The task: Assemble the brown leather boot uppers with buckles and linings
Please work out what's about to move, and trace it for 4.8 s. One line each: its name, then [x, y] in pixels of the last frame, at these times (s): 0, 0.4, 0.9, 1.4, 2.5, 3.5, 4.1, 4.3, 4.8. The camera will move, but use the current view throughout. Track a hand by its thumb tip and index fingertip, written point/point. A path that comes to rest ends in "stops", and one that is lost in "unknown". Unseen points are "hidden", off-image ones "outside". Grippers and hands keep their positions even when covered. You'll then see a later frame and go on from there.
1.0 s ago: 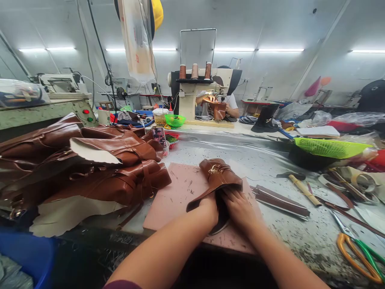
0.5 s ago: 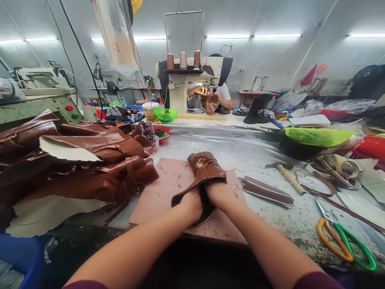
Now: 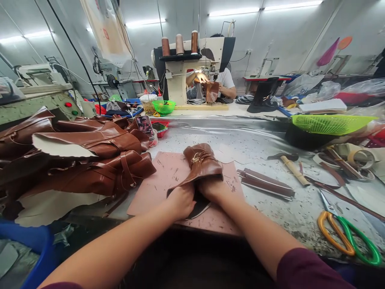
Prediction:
left hand: [197, 201]/[196, 188] [182, 223]/[189, 216] [195, 247]/[201, 242] [202, 243]/[200, 224] [202, 239]/[200, 225] [204, 237]/[200, 215] unknown
right hand: [194, 182]/[191, 176] [206, 213]/[198, 202] [207, 211]/[209, 218] [205, 211]/[209, 215] [202, 202]/[200, 204] [203, 203]/[194, 199] [199, 213]/[187, 204] [197, 212]/[185, 203] [197, 217]/[180, 200]

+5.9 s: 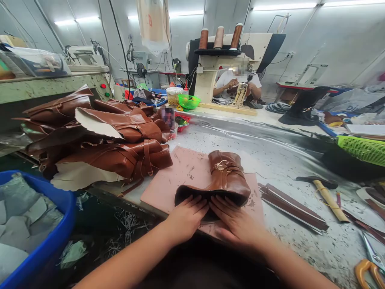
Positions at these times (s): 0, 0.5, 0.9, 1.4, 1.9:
left hand: [198, 218]/[209, 207] [191, 213]/[193, 214] [185, 209]/[187, 211] [182, 232]/[191, 212] [172, 237]/[186, 219]
right hand: [218, 230]/[209, 204] [200, 219]/[192, 206] [196, 209]/[193, 208] [201, 224]/[191, 208] [206, 257]/[194, 222]

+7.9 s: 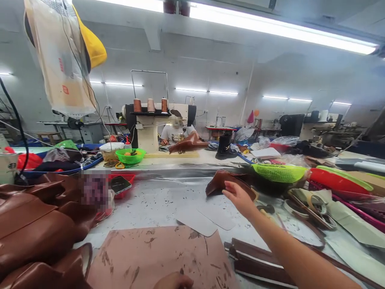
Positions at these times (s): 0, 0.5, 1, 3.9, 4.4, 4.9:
brown leather boot upper with pale lining: [188, 144] [168, 198] [165, 194] hidden hidden outside
stack of translucent white lining pieces: hidden hidden hidden outside outside [302, 266]
right hand: [222, 193]/[219, 186] [184, 180]/[186, 178] [177, 195]/[178, 189] [331, 233]/[330, 228] outside outside

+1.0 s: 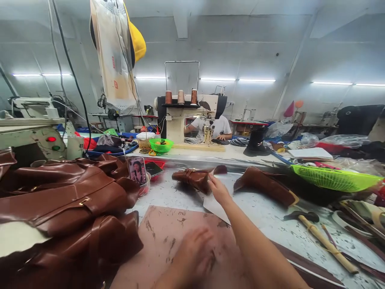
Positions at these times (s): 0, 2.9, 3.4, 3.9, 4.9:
stack of translucent white lining pieces: hidden outside outside [384, 278] outside
right hand: [206, 181]/[206, 177] outside outside outside outside

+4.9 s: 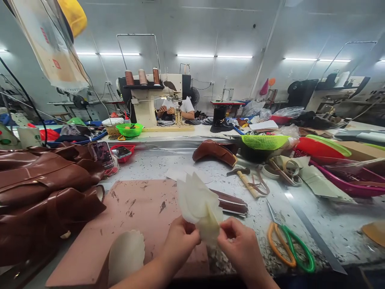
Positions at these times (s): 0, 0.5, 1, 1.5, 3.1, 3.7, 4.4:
stack of translucent white lining pieces: [199, 206] [244, 227] [214, 213] [255, 215] [313, 202] [305, 219] [305, 219]
translucent white lining piece: hidden hidden hidden hidden [227, 227] [230, 243] [223, 259]
left hand: [201, 234]/[202, 230] [227, 243]/[218, 237] [199, 210]/[200, 207] [216, 221]/[210, 207] [218, 228]/[218, 212] [228, 227]/[227, 229] [228, 241]/[219, 259]
right hand: [220, 229]/[218, 233] [274, 225]/[272, 228] [261, 239]/[254, 245] [284, 212]/[269, 213] [321, 235]/[303, 215] [224, 246]/[219, 236] [229, 255]/[232, 246]

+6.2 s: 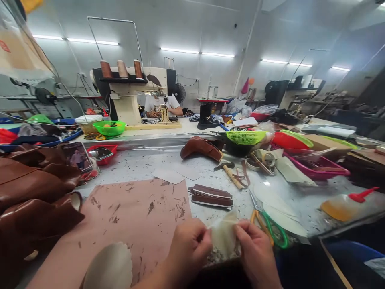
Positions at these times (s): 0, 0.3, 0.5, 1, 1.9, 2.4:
translucent white lining piece: [223, 236] [215, 226] [216, 221] [218, 233] [214, 248] [226, 240]
translucent white lining piece: hidden [250, 219] [278, 201] [272, 201] stops
left hand: [209, 230]/[202, 247] [196, 216]/[187, 232] [193, 210]/[189, 227] [209, 213]/[203, 228] [220, 237]/[205, 236] [212, 224]/[208, 234]
right hand: [232, 224]/[232, 233] [263, 208]/[264, 216] [294, 203]/[291, 207] [238, 224]/[234, 215] [222, 234]/[217, 242] [236, 217]/[233, 224]

